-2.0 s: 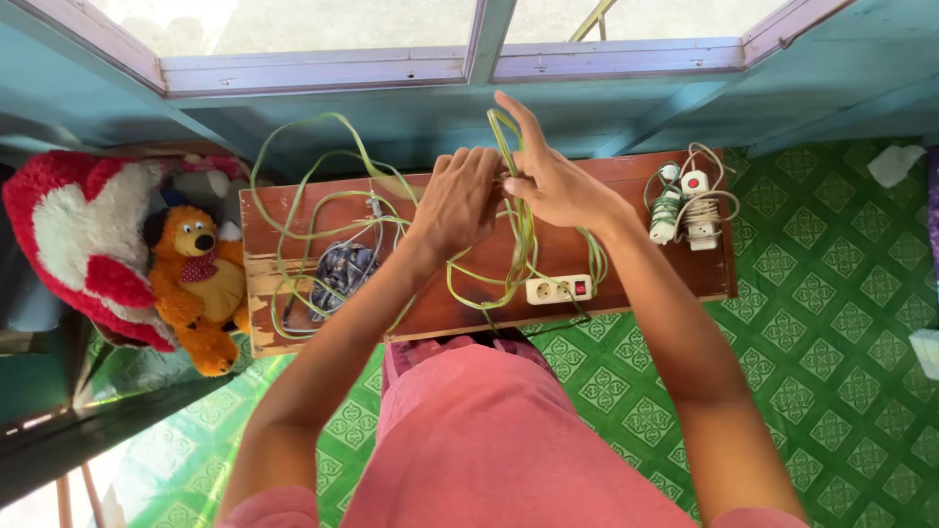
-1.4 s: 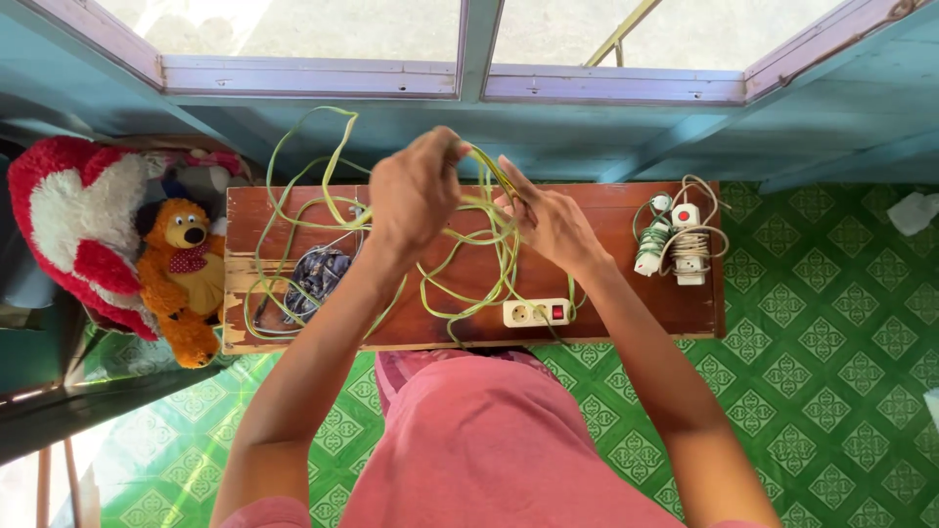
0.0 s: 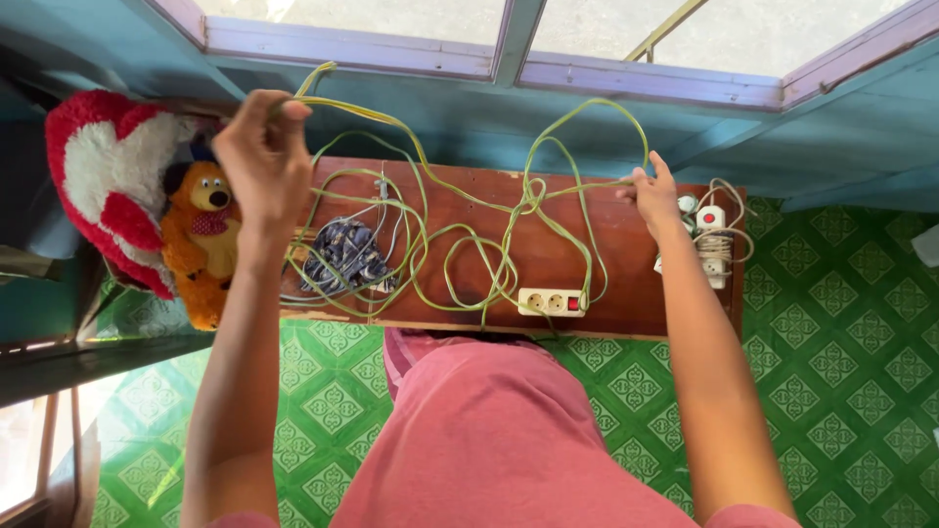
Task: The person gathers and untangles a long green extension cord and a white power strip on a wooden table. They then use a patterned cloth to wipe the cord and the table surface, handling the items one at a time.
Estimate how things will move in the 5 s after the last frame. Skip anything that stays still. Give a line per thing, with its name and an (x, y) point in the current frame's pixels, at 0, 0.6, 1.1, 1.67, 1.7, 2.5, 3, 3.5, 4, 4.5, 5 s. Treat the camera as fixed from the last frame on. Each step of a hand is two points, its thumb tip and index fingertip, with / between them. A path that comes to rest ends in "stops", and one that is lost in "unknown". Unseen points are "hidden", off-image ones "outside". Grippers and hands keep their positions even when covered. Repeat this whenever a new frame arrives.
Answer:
white power strip with red switch: (552, 302) (544, 288) (711, 183) (876, 144) (877, 148) (572, 236) (598, 268) (619, 264) (754, 176) (620, 266) (626, 243)
long green extension cord: (440, 213) (441, 235) (453, 231) (479, 232) (480, 232) (498, 180) (492, 191) (516, 183) (490, 191) (501, 180) (483, 212)
left hand: (298, 100)/(300, 114) (314, 171)/(309, 175) (327, 236)/(320, 236) (475, 255)/(463, 237) (490, 265)/(473, 247) (494, 168)/(521, 167) (509, 190)/(521, 146) (535, 200)/(544, 143) (475, 163)/(470, 163) (519, 169)/(519, 152) (527, 220)/(468, 164)
right hand: (637, 168)/(653, 149) (548, 303)/(548, 276) (747, 187)/(704, 169) (938, 151)/(846, 132) outside/(849, 129) (546, 272)/(515, 220) (555, 286)/(535, 228) (557, 264)/(543, 205) (691, 191)/(671, 145) (550, 261)/(546, 211) (555, 185)/(512, 174)

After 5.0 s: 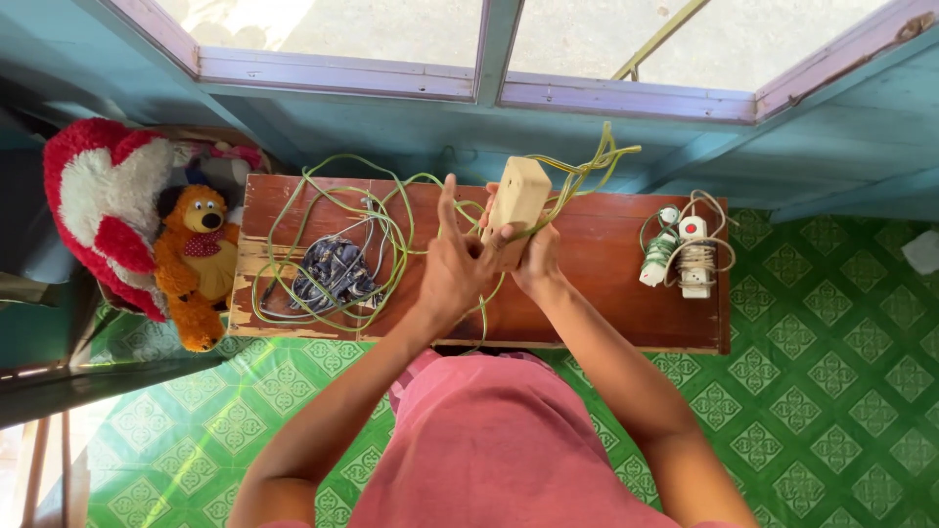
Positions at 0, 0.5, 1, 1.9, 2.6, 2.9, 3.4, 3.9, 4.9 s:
white power strip with red switch: (516, 205) (466, 191) (581, 70) (630, 260) (588, 265) stops
long green extension cord: (462, 220) (456, 217) (455, 210) (434, 193) (446, 206) (440, 214) (463, 224) (484, 210) (459, 225)
left hand: (503, 227)/(446, 173) (482, 211)/(469, 197) (466, 204)/(435, 167) (391, 140)/(393, 148) (436, 202)/(439, 209) (425, 251)/(416, 255) (498, 243)/(485, 207) (462, 227)/(462, 225) (492, 221)/(494, 199)
right hand: (532, 194)/(491, 185) (541, 196)/(547, 194) (603, 82)/(617, 31) (618, 234)/(644, 223) (480, 219)/(487, 208) (496, 184)/(496, 185) (530, 211)/(526, 207) (758, 172)/(734, 187) (502, 210)/(509, 200)

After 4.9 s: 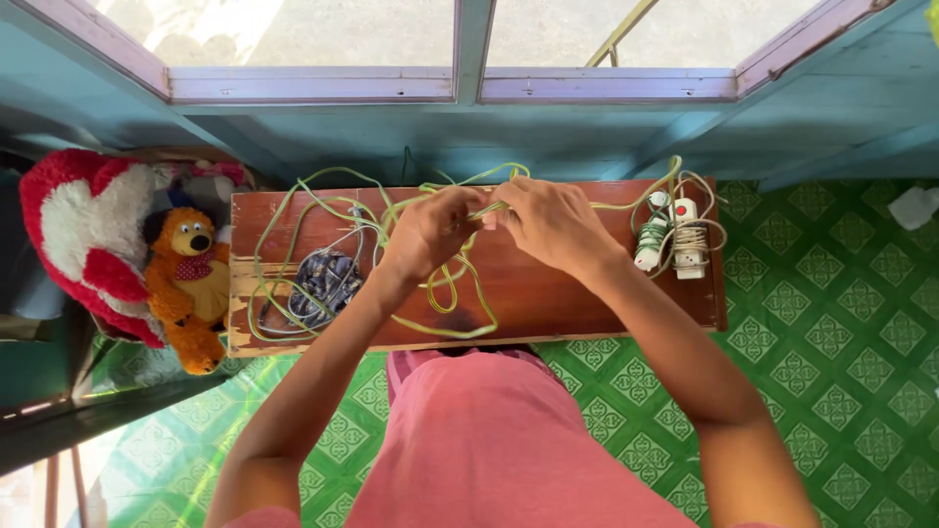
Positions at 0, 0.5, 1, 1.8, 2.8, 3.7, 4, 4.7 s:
long green extension cord: (448, 235) (399, 213) (384, 220) (394, 249) (459, 217) (455, 220) (455, 198) (470, 215)
left hand: (481, 226)/(480, 205) (404, 258)/(400, 247) (466, 283)/(490, 248) (440, 157)/(444, 146) (452, 209)/(445, 201) (450, 189)/(449, 173) (436, 204)/(419, 166) (453, 225)/(449, 180)
right hand: (489, 215)/(495, 204) (816, 156)/(776, 180) (626, 203)/(617, 217) (645, 152)/(697, 110) outside/(887, 14) (457, 190)/(451, 169) (490, 131)/(483, 138) (485, 144)/(475, 147)

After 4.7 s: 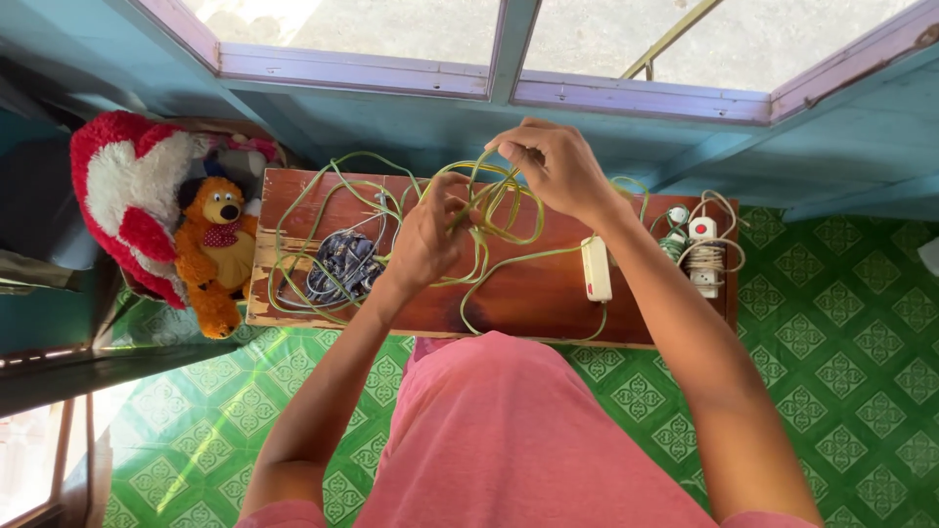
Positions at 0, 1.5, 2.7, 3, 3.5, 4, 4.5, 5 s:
white power strip with red switch: (596, 268) (676, 150) (504, 189) (514, 205) (486, 211) (466, 214) (412, 201) (433, 125)
long green extension cord: (481, 213) (486, 206) (489, 242) (492, 252) (486, 247) (479, 248) (470, 221) (438, 220)
left hand: (464, 221)/(464, 177) (455, 211)/(456, 204) (486, 223)/(471, 200) (489, 234)/(458, 209) (504, 226)/(459, 179) (412, 237)/(375, 150) (468, 229)/(447, 195) (466, 236)/(403, 165)
right hand: (503, 146)/(493, 148) (668, 185)/(702, 158) (518, 207)/(510, 161) (534, 218)/(511, 182) (500, 241)/(468, 207) (500, 221)/(470, 194) (458, 197)/(469, 136) (430, 121)/(445, 95)

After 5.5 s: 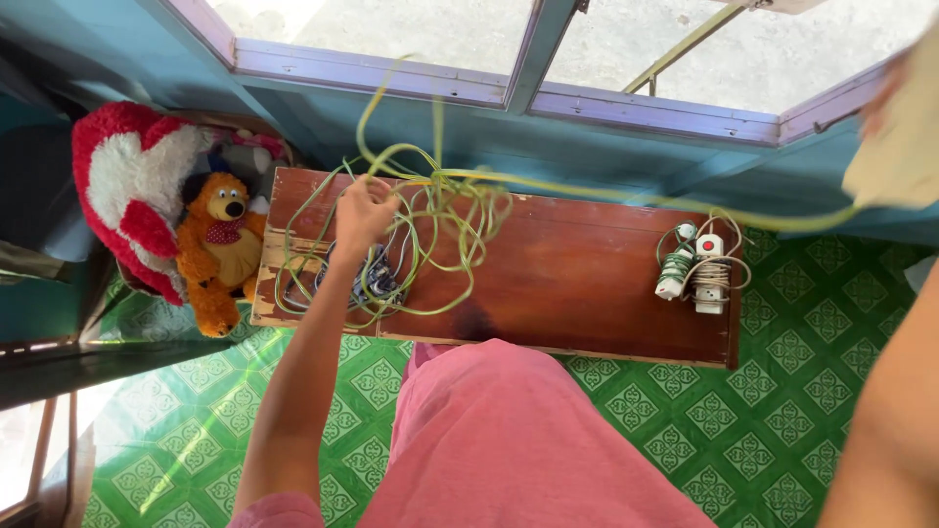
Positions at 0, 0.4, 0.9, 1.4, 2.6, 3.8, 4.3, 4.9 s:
white power strip with red switch: (898, 139) (592, 267) (553, 251) stops
long green extension cord: (437, 213) (449, 220) (461, 218) (472, 221) (455, 223) (416, 219) (406, 211) (393, 230)
left hand: (395, 195)/(385, 187) (424, 216)/(430, 200) (463, 214)/(454, 216) (444, 201)/(437, 204) (423, 200)/(418, 214) (329, 173)/(328, 185) (344, 172)/(344, 180) (312, 245)/(314, 242)
right hand: (819, 64)/(822, 50) (581, 281)/(593, 238) (497, 220)/(506, 213) (568, 222)/(557, 226) (468, 264)/(481, 248) (778, 268)/(768, 289) (521, 225)/(527, 200) (439, 183)/(441, 150)

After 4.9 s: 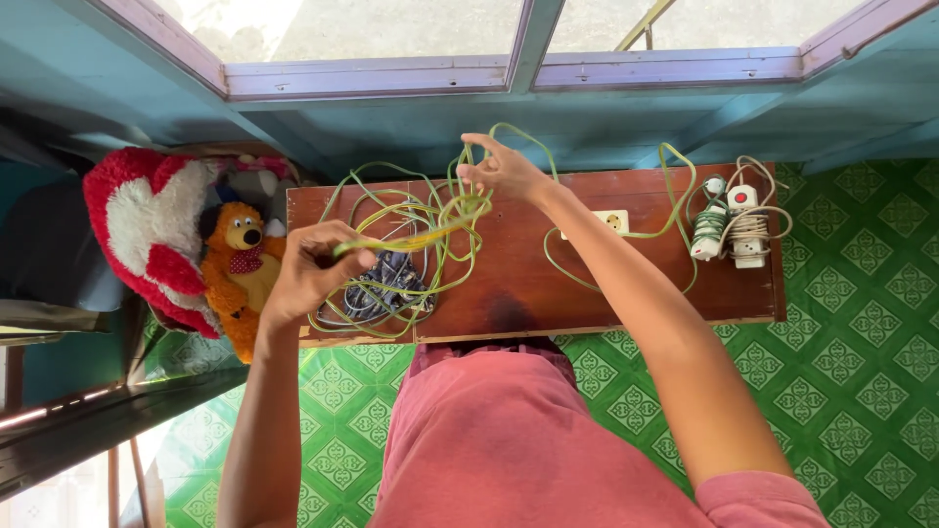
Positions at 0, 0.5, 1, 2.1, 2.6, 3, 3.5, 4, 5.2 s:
white power strip with red switch: (599, 223) (599, 223) (599, 223) (585, 208) (614, 195) (621, 189) (615, 180) (433, 84) (598, 137)
long green extension cord: (437, 227) (434, 198) (485, 201) (510, 193) (513, 196) (509, 200) (530, 186) (514, 195) (483, 206)
left hand: (372, 257)/(371, 253) (244, 223)/(266, 243) (454, 202)/(460, 186) (623, 228)/(596, 180) (614, 214)/(607, 188) (629, 204)/(611, 176) (614, 199)/(617, 167) (451, 81)/(418, 29) (608, 137)/(596, 102)
right hand: (468, 173)/(464, 139) (574, 135)/(567, 108) (592, 158)/(578, 142) (635, 197)/(626, 179) (647, 202)/(641, 181) (644, 202)/(635, 187) (684, 190)/(680, 171) (631, 231)/(615, 204) (560, 205)/(572, 140)

